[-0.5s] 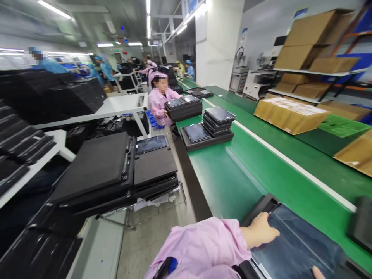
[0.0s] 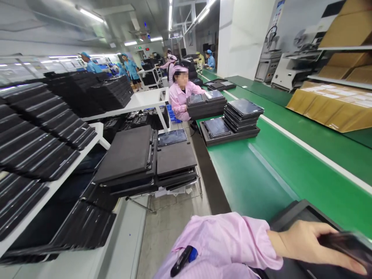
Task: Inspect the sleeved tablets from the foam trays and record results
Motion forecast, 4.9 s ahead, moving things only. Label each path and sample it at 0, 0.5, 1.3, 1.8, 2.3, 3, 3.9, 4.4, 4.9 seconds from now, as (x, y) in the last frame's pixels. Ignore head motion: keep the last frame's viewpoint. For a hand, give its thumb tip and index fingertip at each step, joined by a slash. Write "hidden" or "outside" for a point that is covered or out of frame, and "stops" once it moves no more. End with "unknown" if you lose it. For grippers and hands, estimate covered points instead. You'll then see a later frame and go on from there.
tablet in clear sleeve: (352, 248) outside outside outside (345, 250) (361, 269) outside outside (365, 273)
tablet in clear sleeve: hidden outside outside (346, 277) (358, 223) outside outside outside outside
left hand: (369, 273)/(349, 253) outside/(345, 263) outside/(356, 256) (339, 267)/(347, 247) (342, 214)/(335, 214) outside outside outside outside

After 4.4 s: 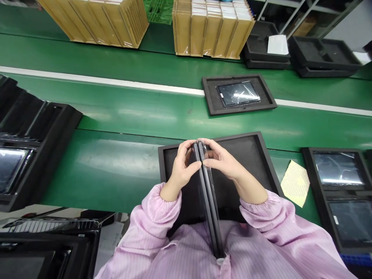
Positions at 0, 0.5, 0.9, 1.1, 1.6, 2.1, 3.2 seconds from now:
tablet in clear sleeve: (206, 198) (206, 199) (206, 198) (207, 196) (215, 225) (225, 228) (249, 219)
tablet in clear sleeve: (212, 197) (212, 197) (212, 196) (213, 194) (223, 219) (233, 227) (271, 219)
left hand: (202, 162)/(196, 143) (201, 160)/(195, 143) (203, 166)/(196, 142) (204, 162)/(196, 139) (206, 212)/(205, 175) (209, 178)/(220, 159) (242, 165)/(244, 169)
right hand: (201, 162)/(198, 142) (200, 162)/(198, 142) (202, 167)/(198, 141) (202, 162)/(198, 137) (223, 193)/(217, 162) (216, 171)/(203, 153) (274, 221)/(256, 197)

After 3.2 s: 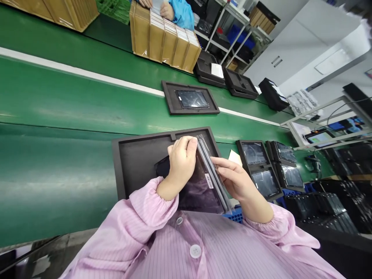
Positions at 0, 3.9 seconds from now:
tablet in clear sleeve: (201, 178) (131, 231)
left hand: (193, 137)/(196, 144) (131, 256)/(119, 256)
right hand: (215, 170)/(205, 162) (201, 167)/(200, 156)

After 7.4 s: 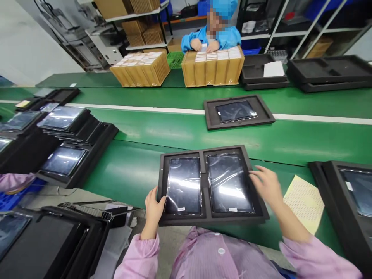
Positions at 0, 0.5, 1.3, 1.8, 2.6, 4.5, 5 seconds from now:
tablet in clear sleeve: (184, 184) (184, 184) (185, 183) (182, 179) (177, 177) (177, 177) (181, 178)
tablet in clear sleeve: (229, 183) (229, 183) (229, 183) (229, 183) (227, 180) (192, 188) (187, 191)
left hand: (163, 196)/(159, 188) (171, 183)/(160, 173) (173, 173)/(160, 159) (171, 171)/(157, 160) (213, 187)/(211, 188) (179, 181)/(178, 180) (173, 193)/(169, 182)
right hand: (266, 191)/(264, 183) (191, 193)/(189, 186) (195, 197)/(192, 203) (193, 193)/(191, 187) (243, 207)/(241, 212) (205, 184)/(208, 189) (190, 180)/(195, 184)

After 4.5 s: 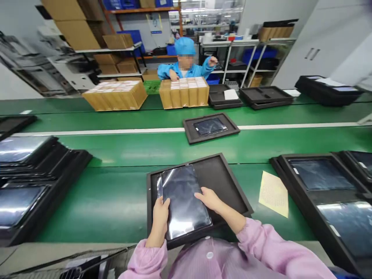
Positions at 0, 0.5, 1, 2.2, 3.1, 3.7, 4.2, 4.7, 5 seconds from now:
tablet in clear sleeve: (161, 190) (168, 190) (177, 191) (173, 192) (176, 204) (174, 202) (177, 202) (174, 196) (182, 203)
tablet in clear sleeve: (185, 201) (177, 209) (172, 215) (172, 195) (168, 203) (166, 199) (168, 201) (165, 197) (172, 203)
left hand: (172, 196)/(170, 196) (166, 211)/(161, 201) (155, 212)/(153, 205) (155, 200)/(157, 200) (167, 174)/(167, 169) (168, 178)/(167, 169) (168, 181)/(167, 167) (162, 194)/(166, 179) (160, 174)/(168, 167)
right hand: (197, 194)/(200, 198) (182, 193)/(187, 198) (185, 205)/(189, 195) (184, 197)/(186, 194) (168, 173)/(167, 168) (168, 179)/(167, 169) (171, 181)/(168, 166) (173, 191)/(169, 177) (169, 171)/(165, 168)

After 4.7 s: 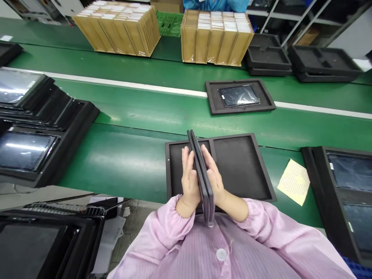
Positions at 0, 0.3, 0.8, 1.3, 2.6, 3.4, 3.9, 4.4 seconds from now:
tablet in clear sleeve: (203, 174) (211, 182) (215, 183) (229, 170) (229, 162) (224, 164) (224, 165) (217, 162)
tablet in clear sleeve: (199, 177) (206, 184) (210, 185) (219, 176) (215, 167) (211, 167) (211, 168) (205, 169)
left hand: (192, 171)/(192, 153) (189, 147)/(194, 139) (191, 151)/(194, 141) (216, 141)/(213, 144) (216, 139)/(214, 143) (214, 141)/(211, 145) (209, 142)/(208, 145) (200, 146)/(196, 148)
right hand: (206, 170)/(197, 151) (201, 145)/(190, 139) (201, 148)/(192, 141) (216, 149)/(213, 150) (227, 175)/(219, 170) (223, 179)/(216, 174) (220, 174)/(215, 175) unknown

